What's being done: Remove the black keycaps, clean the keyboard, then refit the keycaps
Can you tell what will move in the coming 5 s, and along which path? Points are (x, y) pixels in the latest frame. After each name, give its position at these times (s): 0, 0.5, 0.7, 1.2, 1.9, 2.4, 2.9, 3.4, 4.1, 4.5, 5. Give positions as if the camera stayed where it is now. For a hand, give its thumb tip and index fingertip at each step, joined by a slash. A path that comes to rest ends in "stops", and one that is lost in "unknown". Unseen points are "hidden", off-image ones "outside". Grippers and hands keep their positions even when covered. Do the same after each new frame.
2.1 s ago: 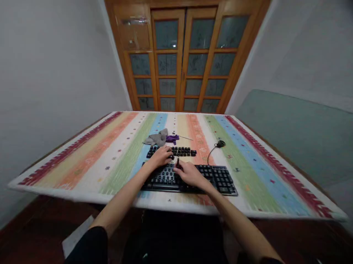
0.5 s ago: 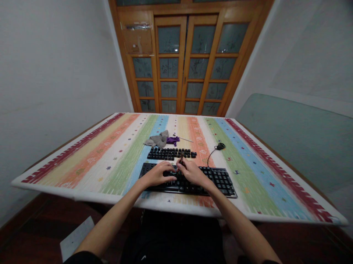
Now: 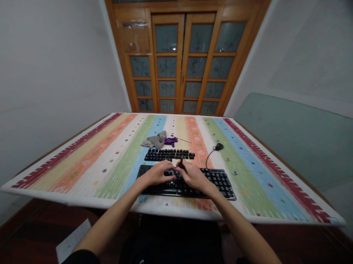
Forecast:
dark keycap puller: (181, 162) (183, 162) (184, 161) (186, 165) (185, 171) (179, 175) (180, 166) (186, 159) (188, 158) (191, 158) (190, 168)
small black keycap: (176, 169) (178, 167) (177, 167) (173, 157) hidden hidden hidden hidden hidden hidden hidden
small black keycap: hidden hidden hidden hidden hidden hidden hidden (182, 168) (182, 168) (182, 166) (176, 159)
left hand: (176, 178)/(176, 173) (177, 175)/(179, 172) (176, 175)/(178, 173) (173, 161)/(173, 160) (172, 161)/(172, 160) (172, 161)/(173, 160) (172, 160)/(173, 160) (175, 166)/(176, 166) (180, 173)/(179, 171) (180, 167)/(181, 166) (176, 161)/(177, 160)
right hand: (177, 168)/(176, 169) (180, 168)/(178, 169) (181, 167)/(179, 167) (182, 170)/(181, 171) (181, 177)/(179, 177) (177, 181)/(176, 179) (177, 172)/(176, 172) (183, 165)/(182, 167) (186, 163)/(184, 163) (187, 163)/(185, 162) (186, 174)/(184, 174)

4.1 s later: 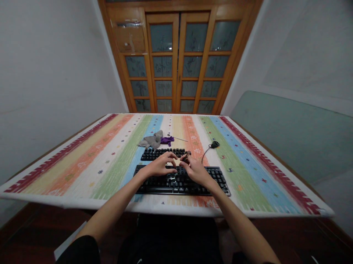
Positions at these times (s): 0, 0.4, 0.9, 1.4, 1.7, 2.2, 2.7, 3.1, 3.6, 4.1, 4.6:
dark keycap puller: (184, 157) (186, 156) (186, 167) (184, 170) (183, 170) (181, 167) (181, 161) (184, 160) (188, 159) (189, 169) (188, 172)
small black keycap: (178, 166) (178, 164) (172, 158) hidden hidden hidden hidden hidden hidden hidden hidden
small black keycap: hidden hidden hidden hidden hidden hidden (178, 172) (179, 169) (178, 167) (175, 159) hidden
left hand: (176, 172)/(175, 170) (176, 166)/(177, 165) (172, 160)/(173, 159) (172, 160)/(173, 159) (172, 160)/(173, 159) (172, 161)/(174, 160) (174, 174)/(177, 172) (179, 177)/(179, 174) (178, 171)/(178, 170) (175, 160)/(175, 160) (175, 161)/(174, 161)
right hand: (181, 162)/(179, 162) (183, 161)/(181, 161) (182, 172)/(180, 173) (181, 176)/(178, 174) (179, 175)/(178, 174) (178, 174)/(177, 173) (178, 166)/(178, 169) (181, 164)/(180, 166) (185, 164)/(183, 164) (186, 175)/(183, 176) (185, 176)/(182, 175)

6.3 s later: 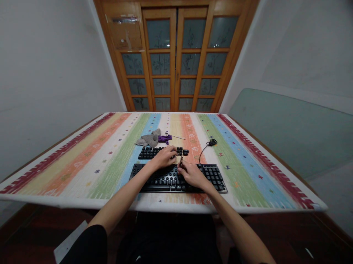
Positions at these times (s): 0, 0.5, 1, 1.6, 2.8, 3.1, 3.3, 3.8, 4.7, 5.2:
dark keycap puller: (181, 162) (182, 168) (185, 160) (188, 160) (194, 163) (197, 165) (198, 168) (199, 168) hidden hidden
small black keycap: hidden hidden (181, 174) (182, 169) (183, 164) (179, 156) stops
left hand: (175, 158)/(177, 158) (173, 173)/(175, 173) (175, 178)/(175, 178) (182, 176)/(182, 171) (182, 171)/(184, 169) (179, 158)/(179, 157) (178, 158)/(179, 157) (177, 158)/(176, 157) (183, 175)/(182, 173) (184, 180)/(183, 180)
right hand: (179, 169)/(177, 169) (180, 173)/(179, 173) (181, 166)/(181, 169) (184, 165)/(183, 166) (191, 167)/(188, 167) (193, 169)/(191, 169) (194, 172)/(192, 172) (195, 172)/(194, 172) (192, 179)/(189, 177) (190, 180)/(189, 181)

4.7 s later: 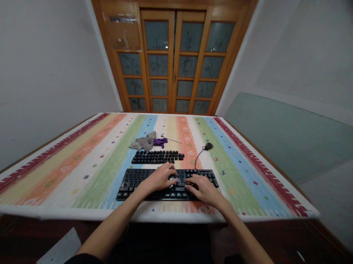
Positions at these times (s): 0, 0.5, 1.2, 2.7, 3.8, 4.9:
wide black keycap: hidden (182, 185) (182, 179) (179, 162) (180, 163) (182, 162)
left hand: (178, 181)/(177, 179) (179, 186)/(178, 187) (177, 182)/(179, 180) (116, 177)/(121, 177) (118, 178)/(122, 178) (119, 178)/(122, 178)
right hand: (187, 185)/(184, 183) (185, 187)/(184, 187) (185, 181)/(184, 178) (183, 164)/(180, 162) (183, 163)/(180, 162) (181, 164)/(181, 159)

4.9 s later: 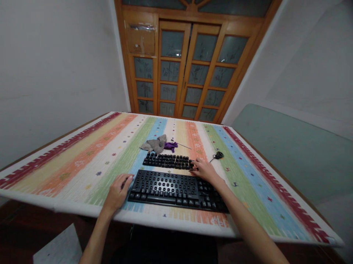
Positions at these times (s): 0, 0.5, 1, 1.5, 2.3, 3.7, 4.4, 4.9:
left hand: (132, 178)/(134, 178) (134, 182)/(137, 179) (136, 190)/(139, 188) (137, 190)/(138, 190) (137, 197)/(141, 199) (131, 200)/(139, 202) (131, 200)/(137, 200) (129, 200)/(137, 199)
right hand: (192, 170)/(192, 166) (189, 166)/(186, 167) (178, 183)/(177, 183) (183, 206)/(183, 194) (186, 209)/(186, 200) (172, 207)/(172, 199) (139, 202)/(141, 197) (134, 206)/(139, 194)

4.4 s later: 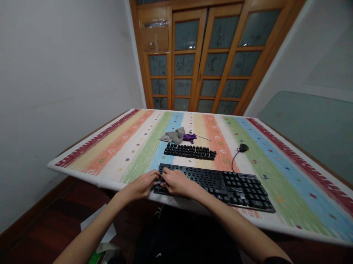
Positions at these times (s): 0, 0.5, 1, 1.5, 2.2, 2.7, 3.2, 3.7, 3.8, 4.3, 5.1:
dark keycap puller: hidden hidden hidden hidden hidden (182, 161) (179, 166) (171, 173) (167, 175) (172, 163) (182, 161)
wide black keycap: (159, 181) (158, 180) (159, 175) (165, 158) (166, 155) (166, 155) (166, 156) (166, 156) (166, 156) (166, 156) hidden
small black keycap: hidden hidden hidden hidden hidden hidden hidden hidden hidden (169, 180) (171, 166)
left hand: (156, 182)/(161, 183) (154, 182)/(161, 183) (156, 177)/(161, 177) (163, 159)/(164, 158) (164, 156)/(165, 155) (164, 156)/(165, 155) (164, 172)/(165, 172) (161, 181)/(165, 180) (160, 181)/(165, 181) (163, 182)/(166, 180) (169, 169)/(169, 168)
right hand: (163, 184)/(164, 181) (158, 188)/(162, 179) (161, 181)/(163, 175) (169, 162)/(170, 156) (175, 174)/(174, 171) (176, 163)/(177, 171) (164, 171)/(171, 178) (156, 180)/(166, 185) (155, 180)/(166, 184) (160, 163)/(170, 176) (170, 162)/(178, 172)

